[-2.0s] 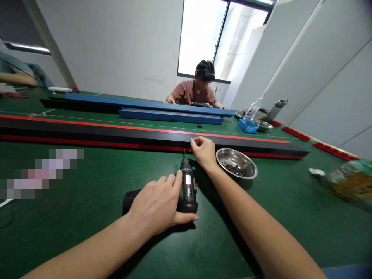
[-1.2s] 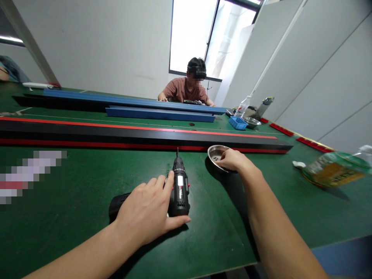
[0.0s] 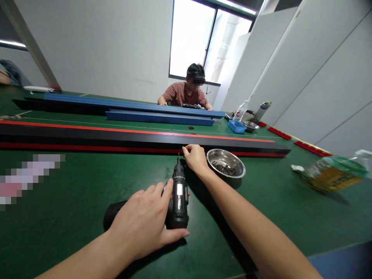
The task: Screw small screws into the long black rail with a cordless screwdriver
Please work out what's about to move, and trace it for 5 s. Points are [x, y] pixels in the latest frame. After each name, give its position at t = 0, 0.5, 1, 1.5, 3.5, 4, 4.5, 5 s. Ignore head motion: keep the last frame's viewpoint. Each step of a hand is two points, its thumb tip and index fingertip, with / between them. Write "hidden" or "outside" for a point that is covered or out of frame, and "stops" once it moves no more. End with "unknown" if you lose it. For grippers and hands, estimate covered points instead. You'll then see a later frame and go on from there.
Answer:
black cordless screwdriver: [178, 201] [178, 202] [178, 202] [179, 202] [178, 193] stops
left hand: [185, 229]/[175, 184] [186, 230]/[175, 183] [186, 230]/[174, 184] [185, 231]/[174, 184] [177, 213]/[173, 180] [177, 209]/[174, 178] [183, 214]/[173, 180] [187, 217]/[173, 177]

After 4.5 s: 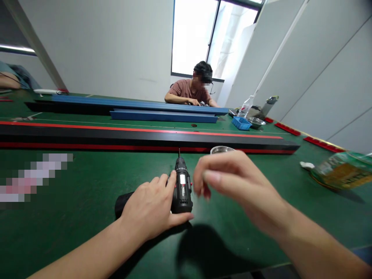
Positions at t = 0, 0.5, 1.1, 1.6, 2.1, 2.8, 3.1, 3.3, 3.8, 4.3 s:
small screw: hidden hidden hidden hidden [195, 143] [180, 148] stops
left hand: [187, 210]/[177, 176] [191, 213]/[176, 173] [189, 214]/[176, 176] [187, 215]/[175, 176] [187, 221]/[176, 178] stops

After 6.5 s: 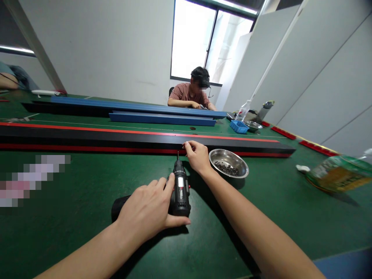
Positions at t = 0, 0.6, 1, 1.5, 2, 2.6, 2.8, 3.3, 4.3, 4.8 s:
black cordless screwdriver: [180, 193] [180, 195] [181, 195] [180, 195] [180, 195] [180, 199] stops
small screw: hidden hidden hidden [224, 162] [207, 147] [180, 150] stops
left hand: [188, 218]/[174, 176] [189, 219]/[175, 179] [189, 219]/[175, 179] [188, 219]/[175, 179] [188, 220]/[176, 180] [188, 228]/[176, 183] [187, 227]/[176, 183] [188, 231]/[177, 184] stops
right hand: [186, 142]/[182, 147] [221, 156]/[223, 161] [228, 175]/[225, 173] [223, 164]/[226, 165] [211, 155]/[207, 150] [180, 150]/[180, 149] stops

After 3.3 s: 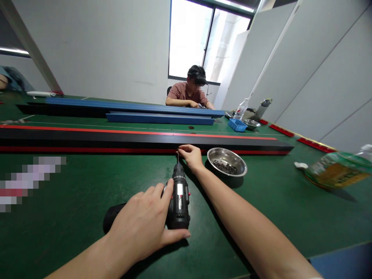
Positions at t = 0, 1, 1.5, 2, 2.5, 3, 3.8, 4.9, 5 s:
left hand: [186, 231]/[175, 184] [187, 230]/[174, 183] [188, 230]/[174, 183] [188, 231]/[174, 182] [188, 231]/[175, 183] [189, 232]/[175, 183] [189, 232]/[174, 182] [188, 219]/[174, 178] [188, 219]/[173, 177]
right hand: [178, 150]/[178, 149] [179, 150]/[177, 150] [177, 150]/[176, 150] [179, 151]/[177, 151] [180, 150]/[177, 152] [186, 145]/[181, 149] [186, 144]/[180, 149] [182, 148]/[178, 152] [182, 149]/[177, 152]

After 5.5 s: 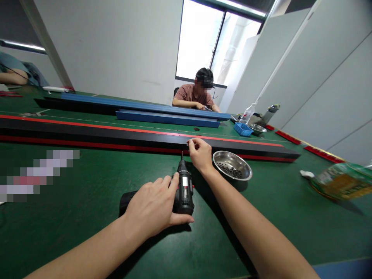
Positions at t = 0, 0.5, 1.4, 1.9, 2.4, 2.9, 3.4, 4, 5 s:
small screw: hidden hidden [223, 160] [207, 148] [184, 147] [183, 152] [182, 153] [183, 152] hidden
left hand: [192, 217]/[179, 177] [189, 217]/[178, 177] [188, 217]/[178, 179] [188, 218]/[178, 178] [189, 223]/[179, 181] [190, 225]/[179, 183] [189, 225]/[179, 184] [191, 224]/[179, 183] [189, 216]/[179, 177]
right hand: [191, 141]/[187, 144] [218, 160]/[226, 162] [221, 163]/[226, 163] [207, 150]/[208, 152] [184, 147]/[184, 149] [186, 145]/[182, 152] [185, 145]/[180, 152] [187, 146]/[182, 152] [189, 148]/[185, 151]

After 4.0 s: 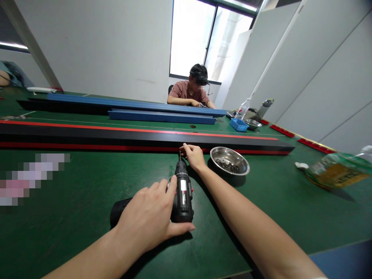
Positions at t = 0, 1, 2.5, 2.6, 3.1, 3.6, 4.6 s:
small screw: hidden hidden hidden hidden [212, 147] [182, 146] [180, 150]
left hand: [192, 224]/[178, 182] [189, 216]/[177, 176] [188, 214]/[176, 177] [188, 214]/[176, 177] [188, 217]/[177, 180] [189, 221]/[177, 180] [189, 222]/[177, 180]
right hand: [183, 144]/[179, 150] [185, 146]/[182, 149] [214, 158]/[218, 162] [214, 157]/[218, 162] [213, 148]/[215, 152] [184, 145]/[186, 148] [181, 149]/[179, 152]

